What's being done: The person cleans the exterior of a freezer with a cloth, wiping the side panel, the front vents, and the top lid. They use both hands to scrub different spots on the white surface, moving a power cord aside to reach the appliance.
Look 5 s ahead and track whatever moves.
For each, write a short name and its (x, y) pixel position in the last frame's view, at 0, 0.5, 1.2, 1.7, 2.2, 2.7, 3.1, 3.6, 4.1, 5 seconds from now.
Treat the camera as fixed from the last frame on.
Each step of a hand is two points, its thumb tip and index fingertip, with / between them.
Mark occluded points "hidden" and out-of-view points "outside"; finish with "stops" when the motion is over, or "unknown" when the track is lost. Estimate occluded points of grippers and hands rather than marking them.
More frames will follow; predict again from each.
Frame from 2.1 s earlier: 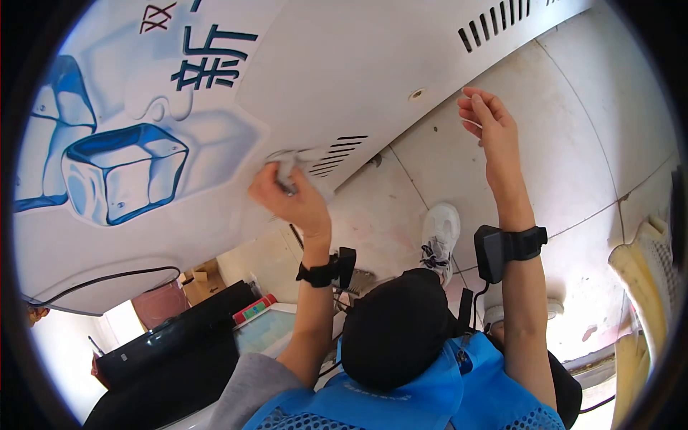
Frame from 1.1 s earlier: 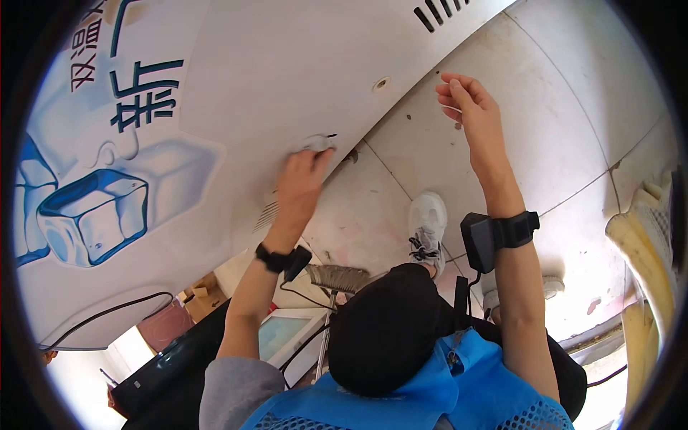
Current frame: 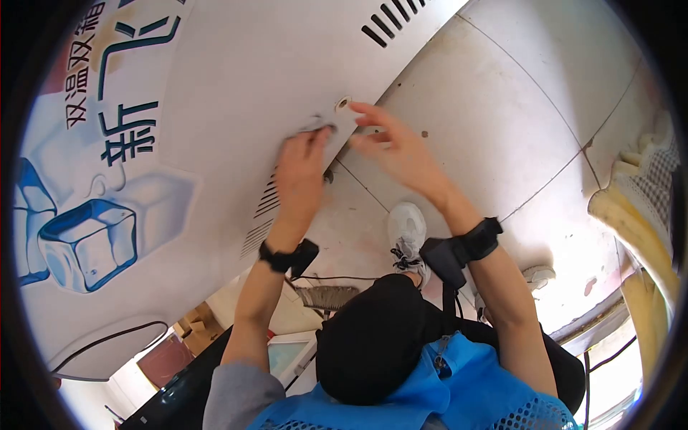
light gray cleaning cloth: (313, 129) (364, 46) (282, 62) (325, 74) (373, 31) outside outside hidden hidden hidden
left hand: (318, 151)/(325, 130) (322, 130)/(312, 102) (298, 105)/(285, 88) (323, 117)/(310, 94) (384, 74)/(363, 35) outside outside unknown
right hand: (359, 140)/(357, 112) (354, 45)/(379, 18) (282, 81)/(273, 50) (327, 83)/(338, 63) (365, 37)/(381, 29) outside outside unknown

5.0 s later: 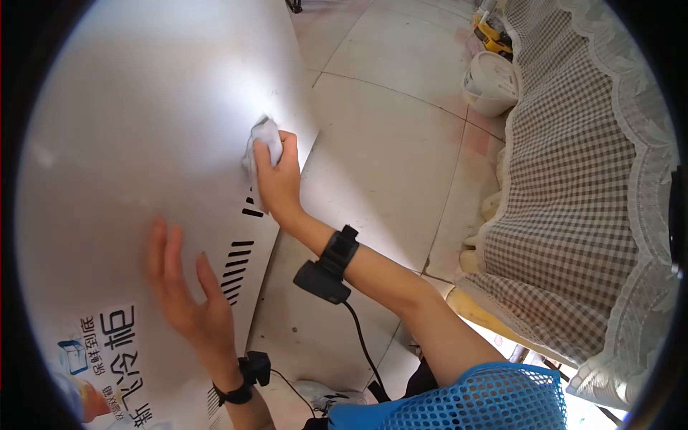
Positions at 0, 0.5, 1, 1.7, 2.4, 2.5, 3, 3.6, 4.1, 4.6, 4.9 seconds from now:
light gray cleaning cloth: (262, 145) (303, 97) (266, 53) (262, 13) (325, 73) (332, 77) hidden hidden (324, 121) (310, 136) (302, 144)
left hand: (192, 259)/(174, 227) (219, 240)/(209, 210) (257, 97)/(280, 48) (276, 30)/(282, 19) (313, 86)/(319, 73) (322, 86)/(326, 82) (324, 113)/(326, 106) (301, 131)/(305, 119) (315, 128)/(316, 123) (297, 198)/(298, 188) (302, 169)/(303, 162)
right hand: (253, 143)/(266, 138) (294, 91)/(310, 91) (284, 63)/(259, 63) (348, 92)/(331, 90) (406, 90)/(393, 84) (408, 94)/(395, 87) (403, 98)/(390, 92) (370, 107)/(357, 104) (384, 112)/(371, 108) (362, 117)/(349, 115) (335, 148)/(324, 150)

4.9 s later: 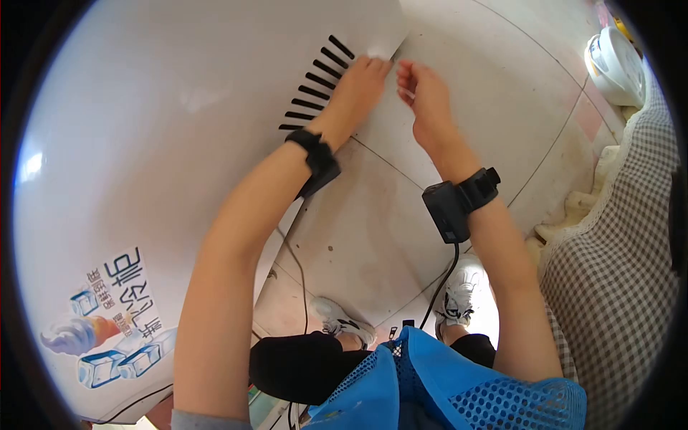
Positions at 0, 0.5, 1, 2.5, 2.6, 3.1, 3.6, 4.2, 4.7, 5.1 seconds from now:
light gray cleaning cloth: (375, 53) (317, 218) (294, 241) (324, 225) (334, 219) (310, 238) (283, 163) (299, 146) (287, 110) (268, 170)
left hand: (371, 82)/(374, 73) (309, 228)/(304, 213) (273, 239)/(282, 237) (311, 255)/(315, 242) (304, 257)/(308, 246) (304, 238)/(315, 229) (280, 236)/(283, 216) (291, 228)/(297, 215) (292, 226)/(300, 215) (302, 227)/(310, 219)
right hand: (417, 66)/(402, 65) (335, 176)/(338, 171) (307, 242)/(308, 229) (327, 202)/(330, 200) (330, 209)/(334, 207) (317, 239)/(316, 192) (288, 165)/(285, 150) (300, 156)/(299, 137) (279, 115)/(278, 100) (277, 176)/(265, 163)

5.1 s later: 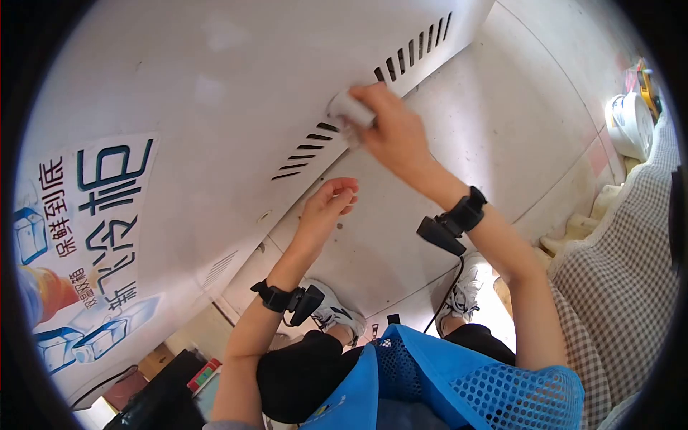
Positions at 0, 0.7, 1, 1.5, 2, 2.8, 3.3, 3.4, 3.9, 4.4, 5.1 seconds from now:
light gray cleaning cloth: (348, 111) (410, 94) (404, 90) (404, 85) (340, 163) (370, 136) (278, 221) (286, 216) (333, 159) (322, 175) (310, 190)
left hand: (350, 190)/(356, 184) (355, 203)/(361, 200) (363, 201)/(370, 198) (367, 201)/(372, 200) (346, 197)/(351, 194) (354, 145)/(359, 142) (271, 230)/(272, 228) (279, 221)/(282, 219) (315, 175)/(318, 172) (306, 187)/(309, 182) (299, 198)/(301, 193)
right hand: (354, 122)/(351, 101) (404, 90)/(418, 77) (402, 90)/(414, 80) (408, 84)/(422, 69) (346, 155)/(354, 142) (383, 148)/(373, 139) (284, 230)/(281, 224) (292, 221)/(290, 214) (340, 165)/(334, 161) (320, 166)/(323, 163) (305, 181)/(309, 172)

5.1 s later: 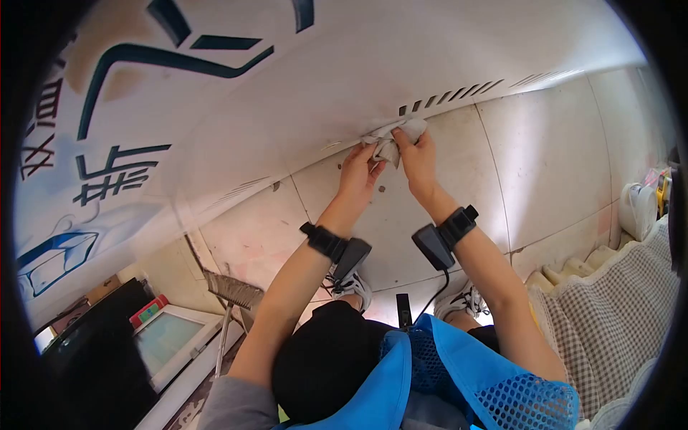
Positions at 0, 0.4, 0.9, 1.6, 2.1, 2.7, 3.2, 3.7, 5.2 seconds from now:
light gray cleaning cloth: (390, 140) (325, 163) (313, 163) (235, 188) (348, 156) (317, 169) (435, 127) (247, 170) (525, 83)
left hand: (372, 143)/(373, 139) (304, 170)/(307, 166) (286, 176)/(287, 169) (210, 210)/(215, 184) (335, 161)/(336, 159) (299, 169)/(303, 166) (415, 122)/(417, 123) (206, 209)/(196, 180) (510, 100)/(543, 71)
right hand: (396, 128)/(398, 121) (332, 157)/(333, 155) (319, 157)/(321, 152) (231, 202)/(252, 161) (349, 153)/(355, 151) (323, 159)/(321, 166) (443, 116)/(440, 121) (263, 170)/(280, 138) (503, 94)/(481, 102)

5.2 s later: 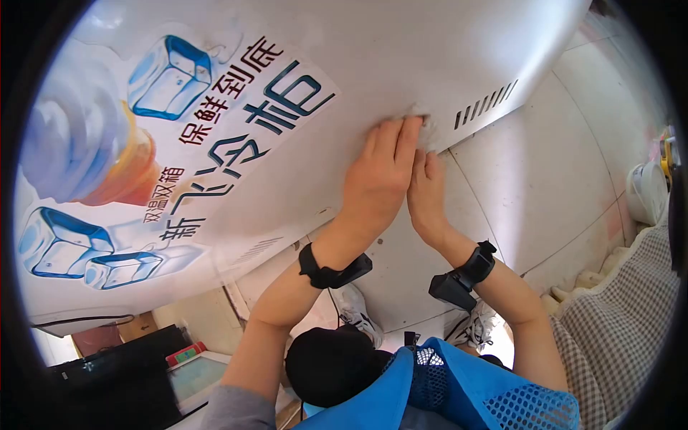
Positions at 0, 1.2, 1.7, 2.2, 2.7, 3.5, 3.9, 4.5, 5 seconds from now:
light gray cleaning cloth: (426, 131) (280, 162) (350, 12) (208, 193) (476, 112) (482, 103) (496, 122) (529, 97) (482, 89)
left hand: (405, 153)/(417, 120) (268, 188)/(234, 158) (320, 43)/outside (206, 215)/(163, 203) (467, 126)/(474, 99) (476, 111)/(491, 82) (488, 130)/(496, 109) (523, 103)/(531, 85) (471, 100)/(491, 69)
right hand: (416, 146)/(406, 158) (304, 172)/(319, 172) (364, 49)/(385, 73) (242, 204)/(267, 192) (457, 129)/(457, 136) (455, 116)/(456, 126) (475, 132)/(472, 135) (499, 105)/(501, 107) (473, 107)/(474, 100)

